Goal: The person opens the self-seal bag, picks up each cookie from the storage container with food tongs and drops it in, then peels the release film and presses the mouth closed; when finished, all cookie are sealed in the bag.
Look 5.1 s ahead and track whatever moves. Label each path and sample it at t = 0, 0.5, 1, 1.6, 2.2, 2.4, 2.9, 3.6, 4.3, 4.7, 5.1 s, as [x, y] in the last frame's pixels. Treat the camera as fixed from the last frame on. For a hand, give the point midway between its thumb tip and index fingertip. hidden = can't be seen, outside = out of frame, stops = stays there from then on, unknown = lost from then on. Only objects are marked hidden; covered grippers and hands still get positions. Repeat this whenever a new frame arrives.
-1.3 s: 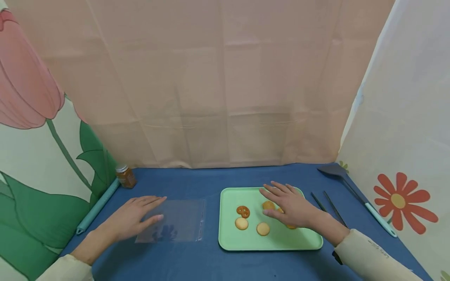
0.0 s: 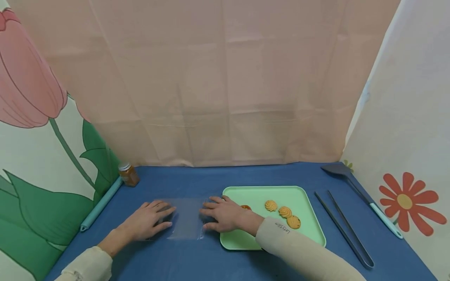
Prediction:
left hand: [171, 216] [174, 217] [176, 216] [176, 215] [175, 214] [175, 214] [175, 214] [176, 214] [172, 209] [166, 206] [166, 203]

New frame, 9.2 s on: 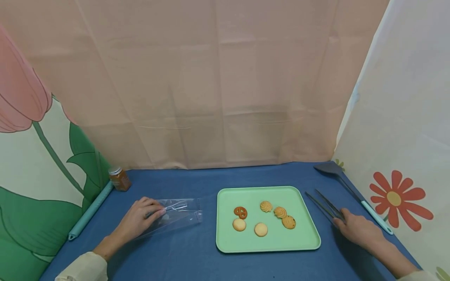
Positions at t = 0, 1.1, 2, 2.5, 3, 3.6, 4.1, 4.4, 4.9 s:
dark metal food tongs: [337, 218] [325, 200] [295, 205] [288, 214] [282, 216] [278, 215] [278, 215] [278, 215] [274, 214]
right hand: [335, 220] [317, 200] [289, 208] [280, 215] [274, 217] [270, 217] [270, 217] [270, 217] [266, 215]

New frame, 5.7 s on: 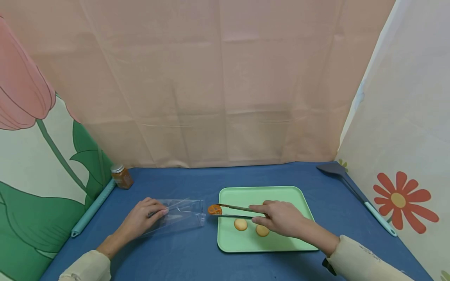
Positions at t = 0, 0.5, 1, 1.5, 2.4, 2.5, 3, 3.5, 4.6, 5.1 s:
dark metal food tongs: [255, 214] [245, 214] [238, 215] [224, 215] [208, 213] [207, 213] [201, 214] [196, 214] [238, 211] [262, 211]
brown pretzel-shaped cookie: [214, 210] [206, 212] [199, 213] [186, 214] [171, 216] [170, 216] [166, 217] [163, 219] stops
right hand: [248, 215] [238, 215] [230, 217] [216, 216] [199, 215] [198, 216] [192, 216] [189, 215] [232, 213] [257, 213]

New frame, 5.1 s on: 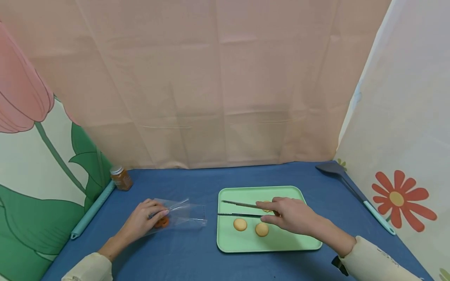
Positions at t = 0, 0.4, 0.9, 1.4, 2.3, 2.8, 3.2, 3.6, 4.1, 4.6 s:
dark metal food tongs: [261, 212] [272, 220] [277, 224] [279, 227] [280, 227] [278, 225] [276, 222] [273, 221] [262, 216] [249, 215]
pale round cookie: [240, 224] [240, 224] [240, 224] [240, 224] [240, 223] [238, 221] [237, 218] [234, 216] [223, 214] [210, 214]
right hand: [256, 213] [267, 222] [272, 225] [271, 229] [273, 228] [272, 226] [270, 224] [268, 222] [257, 218] [243, 217]

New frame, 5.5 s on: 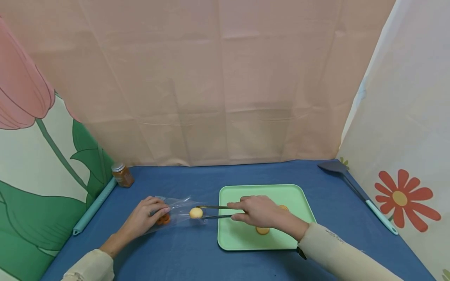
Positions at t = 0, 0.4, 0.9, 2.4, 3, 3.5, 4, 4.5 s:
dark metal food tongs: [233, 212] [221, 213] [210, 210] [198, 210] [199, 210] [207, 210] [220, 209] [237, 207]
pale round cookie: [196, 213] [184, 215] [173, 212] [166, 210] stops
right hand: [227, 214] [214, 214] [202, 212] [190, 211] [191, 211] [199, 212] [213, 212] [230, 209]

